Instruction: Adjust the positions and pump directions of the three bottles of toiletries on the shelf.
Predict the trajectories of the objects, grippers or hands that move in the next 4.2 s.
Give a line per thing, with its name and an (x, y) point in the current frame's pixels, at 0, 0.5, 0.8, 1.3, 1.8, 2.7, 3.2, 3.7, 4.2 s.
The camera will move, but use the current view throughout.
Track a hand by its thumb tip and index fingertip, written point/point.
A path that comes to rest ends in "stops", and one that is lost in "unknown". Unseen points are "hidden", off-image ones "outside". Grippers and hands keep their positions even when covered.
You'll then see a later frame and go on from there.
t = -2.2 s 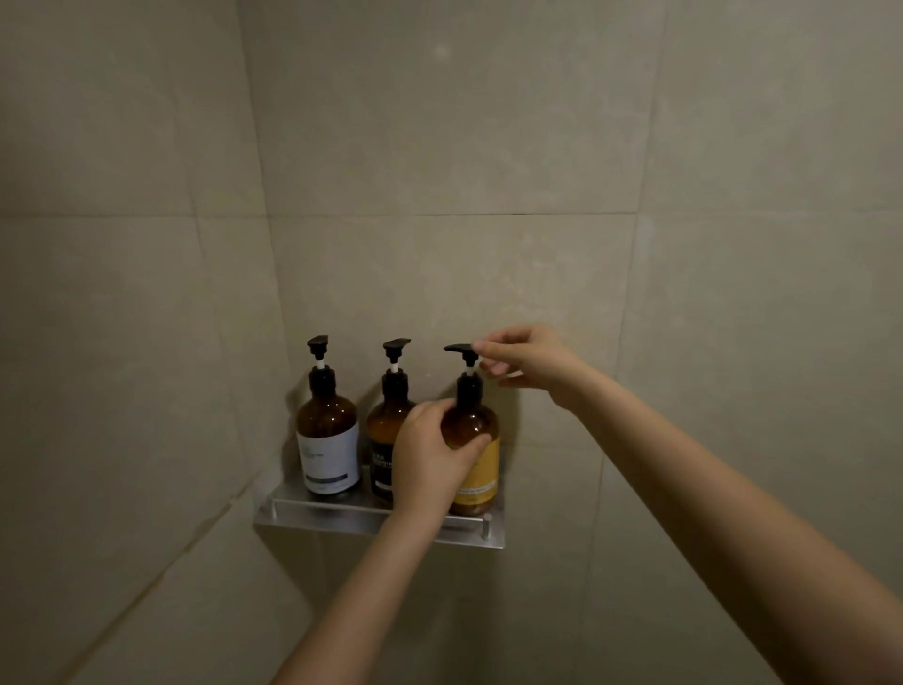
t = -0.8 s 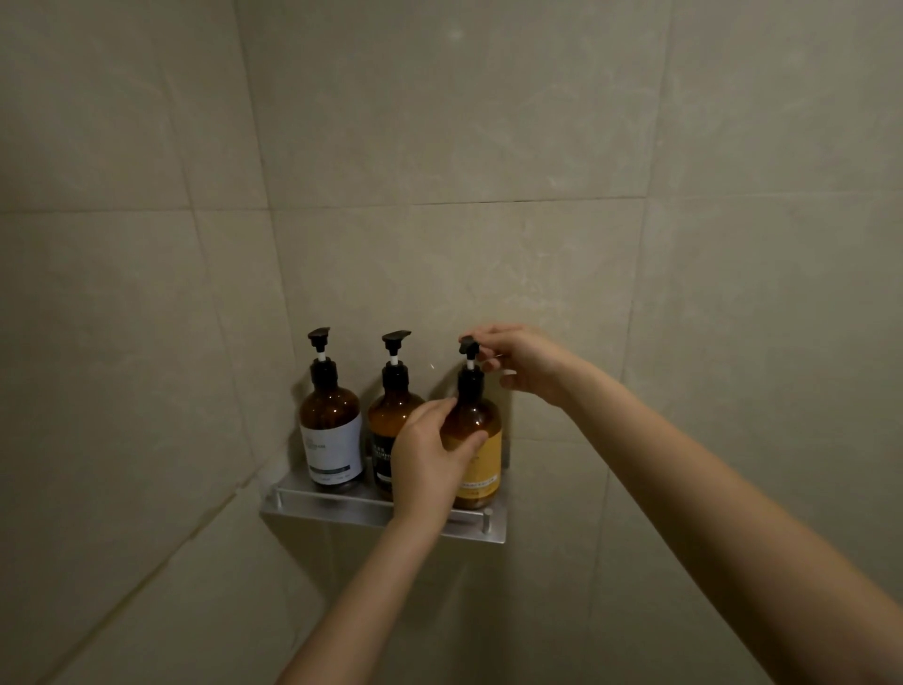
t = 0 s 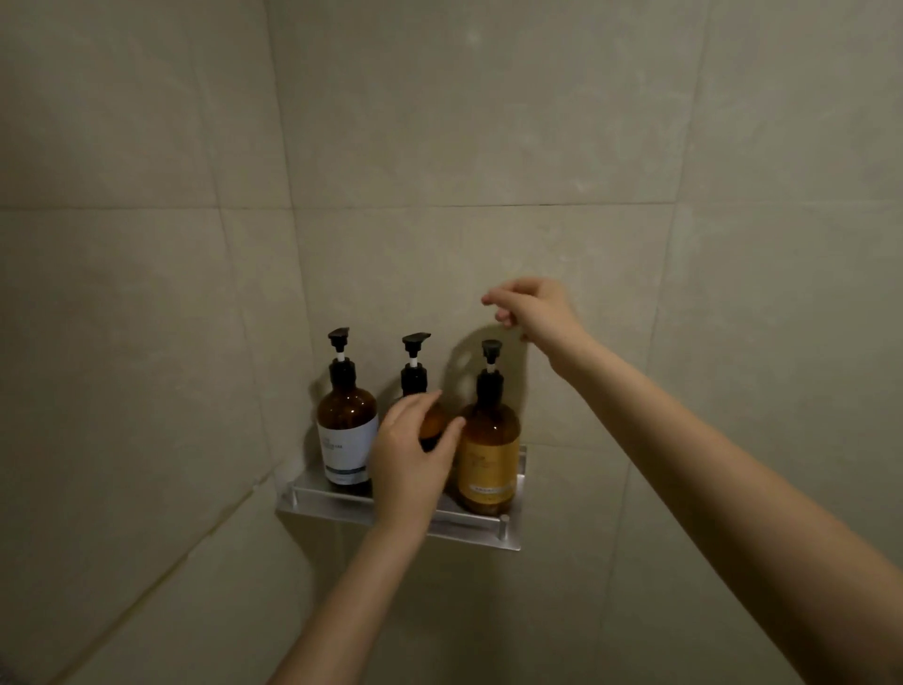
left hand: (458, 420)/(436, 385) (430, 424)/(411, 410) (427, 425)/(408, 410) (425, 425)/(404, 400) (422, 426)/(398, 391) (386, 423)/(364, 391) (364, 433)/(333, 398) (362, 438)/(322, 392) (359, 440)/(327, 395)
right hand: (489, 289)/(484, 298) (388, 333)/(409, 332) (402, 336)/(397, 328) (406, 338)/(413, 331) (407, 345)/(401, 333) (410, 319)/(379, 312) (314, 332)/(334, 328) (332, 331)/(335, 327) (332, 331)/(334, 329)

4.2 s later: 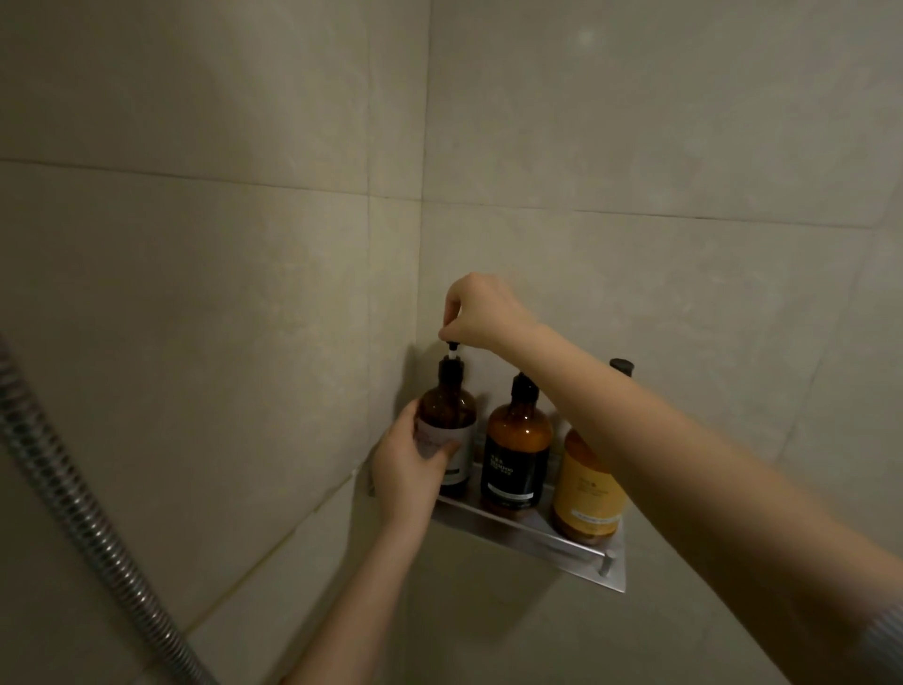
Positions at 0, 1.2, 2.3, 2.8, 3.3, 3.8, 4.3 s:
left hand: (459, 443)/(435, 393) (459, 443)/(425, 395) (459, 446)/(421, 397) (458, 446)/(421, 397) (505, 443)/(473, 401) (537, 457)/(504, 407) (547, 459)/(514, 407)
right hand: (447, 329)/(449, 327) (449, 336)/(440, 326) (462, 335)/(435, 328) (464, 337)/(436, 328) (560, 329)/(523, 319) (540, 353)/(510, 342) (607, 307)/(575, 295)

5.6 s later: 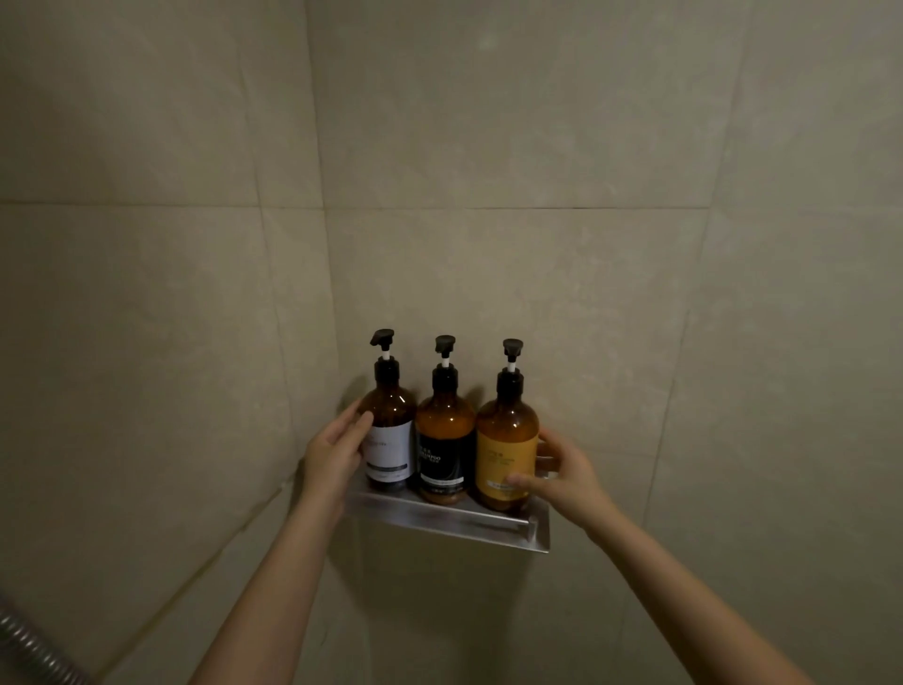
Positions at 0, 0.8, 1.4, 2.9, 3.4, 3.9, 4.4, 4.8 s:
left hand: (371, 417)/(363, 398) (393, 451)/(362, 401) (417, 451)/(380, 419) (526, 463)/(494, 413) (522, 463)/(496, 413) (457, 442)/(431, 413) (454, 452)/(419, 413) (407, 431)/(380, 405)
right hand: (503, 476)/(519, 426) (503, 488)/(525, 428) (542, 333)/(531, 310) (524, 357)/(496, 345) (520, 357)/(500, 350) (511, 317)/(479, 306) (452, 352)/(429, 349) (442, 320)/(398, 309)

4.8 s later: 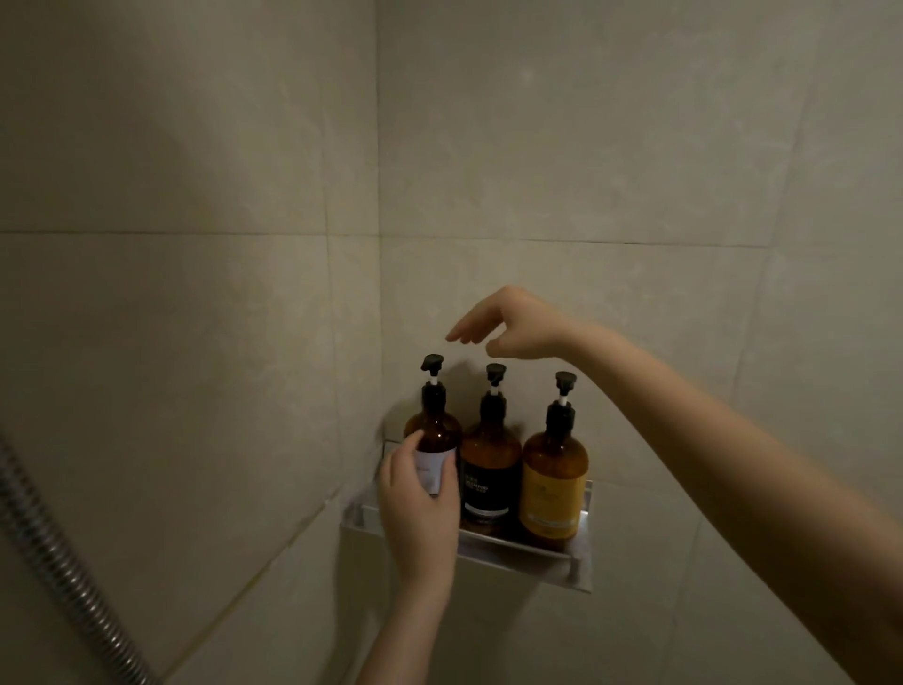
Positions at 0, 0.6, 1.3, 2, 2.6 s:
left hand: (453, 457)/(427, 429) (439, 465)/(414, 425) (409, 426)/(394, 408) (413, 440)/(406, 414) (401, 433)/(406, 414)
right hand: (491, 347)/(448, 335) (431, 366)/(413, 360) (569, 340)/(564, 310) (554, 509)/(576, 456) (554, 508)/(574, 452)

